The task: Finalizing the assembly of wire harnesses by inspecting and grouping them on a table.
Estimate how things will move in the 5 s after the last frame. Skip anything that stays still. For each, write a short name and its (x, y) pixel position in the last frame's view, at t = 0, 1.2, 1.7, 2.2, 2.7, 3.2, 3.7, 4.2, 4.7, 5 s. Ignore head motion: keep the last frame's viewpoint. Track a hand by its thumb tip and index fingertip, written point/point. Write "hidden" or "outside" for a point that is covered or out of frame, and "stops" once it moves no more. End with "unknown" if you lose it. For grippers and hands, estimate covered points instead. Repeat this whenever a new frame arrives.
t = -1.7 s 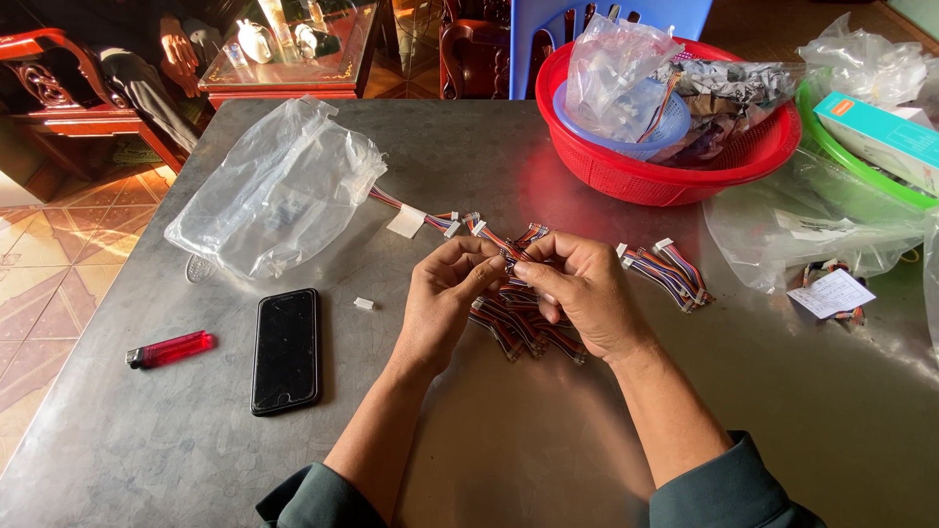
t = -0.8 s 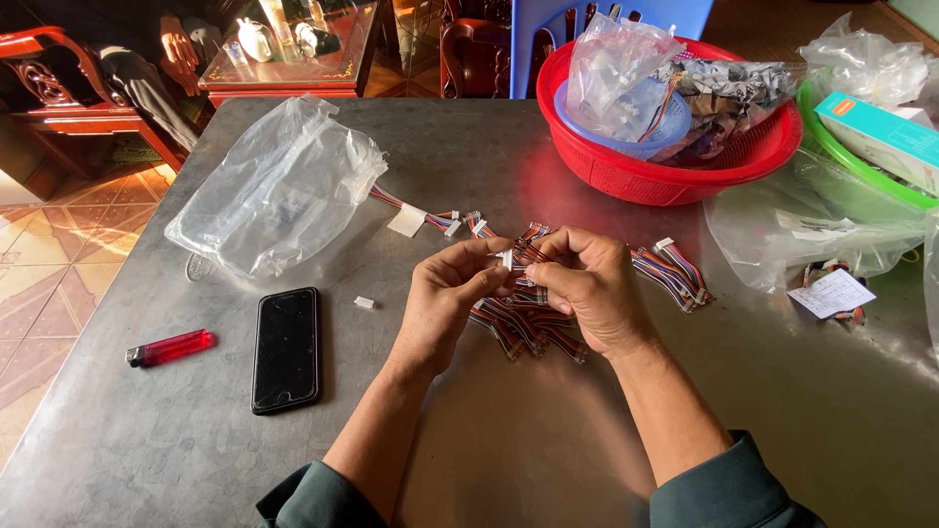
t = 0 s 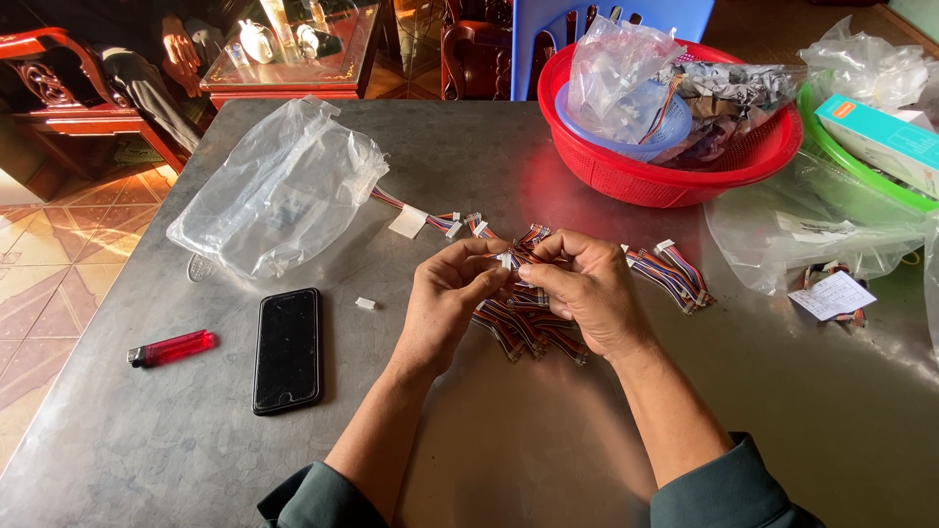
right hand: (522, 275)/(526, 267) (531, 271)/(538, 267) (534, 275)/(544, 271) (532, 272)/(540, 271) (522, 270)/(527, 267) (517, 274)/(521, 266) (531, 269)/(538, 264) (534, 270)/(541, 267) (522, 271)/(526, 265) (523, 271)/(528, 265)

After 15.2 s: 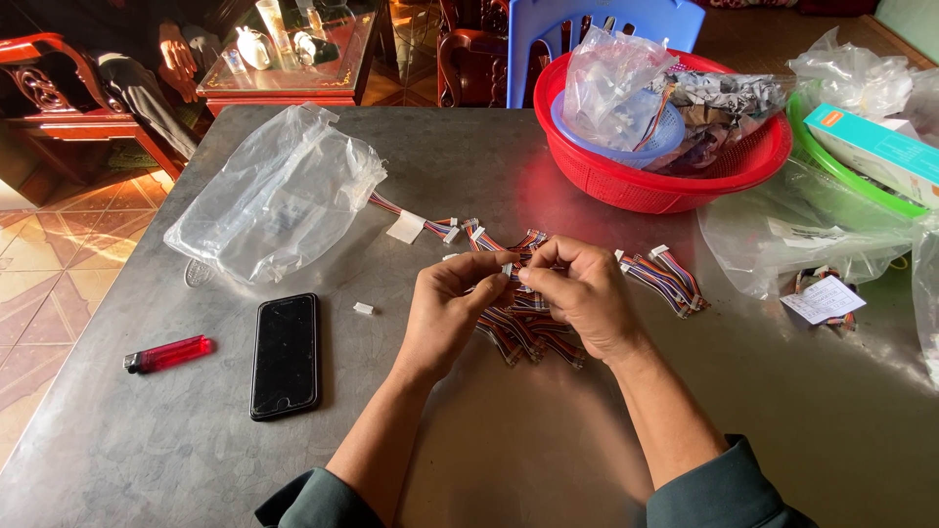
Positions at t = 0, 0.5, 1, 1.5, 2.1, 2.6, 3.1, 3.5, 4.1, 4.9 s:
multicolored wire harness: (519, 273) (628, 259) (647, 280) stops
small white plastic connector: (506, 270) (613, 241) (619, 256) stops
multicolored wire harness: hidden (499, 253) (499, 253) (498, 258) (505, 243) (532, 249) (529, 251) (528, 251) (510, 243) (541, 254)
left hand: (504, 277)/(515, 257) (467, 288)/(481, 275) (453, 285)/(464, 272) (448, 267)/(452, 247) (513, 280)/(501, 260) (512, 281)/(515, 273) (518, 287)/(515, 287) (519, 291)/(513, 291) (504, 271)/(508, 276) (490, 294)/(499, 284)
right hand: (525, 277)/(527, 277) (623, 247)/(630, 249) (517, 290)/(507, 280) (523, 272)/(515, 267) (516, 274)/(492, 266) (505, 270)/(508, 274) (499, 276)/(504, 280) (500, 264)/(508, 270) (515, 250)/(523, 265) (526, 252)/(525, 255)

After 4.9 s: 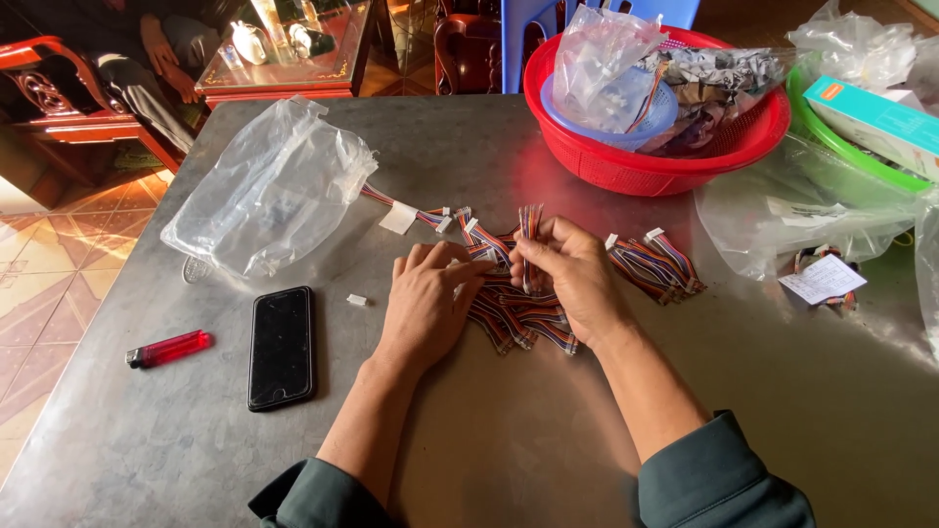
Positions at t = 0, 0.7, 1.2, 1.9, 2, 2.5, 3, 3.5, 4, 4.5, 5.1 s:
multicolored wire harness: (530, 242) (530, 247) (532, 246) (513, 246) (508, 247) (515, 245) (513, 247) (517, 248) (518, 251) (508, 254) (518, 248)
left hand: (479, 284)/(489, 273) (432, 272)/(422, 268) (438, 264)/(434, 268) (482, 247)/(488, 246) (490, 252)/(492, 243) (493, 254)/(497, 261) (480, 253)/(488, 228) (484, 259)/(492, 230) (488, 261)/(495, 234) (491, 264)/(492, 246) (494, 269)/(497, 244)
right hand: (514, 240)/(515, 243) (515, 251)/(517, 248) (517, 258)/(518, 252) (504, 265)/(510, 256) (500, 267)/(506, 257) (498, 257)/(502, 248) (500, 260)/(509, 254) (498, 266)/(505, 258) (496, 267)/(501, 258) (495, 273)/(499, 263) (506, 259)/(512, 256)

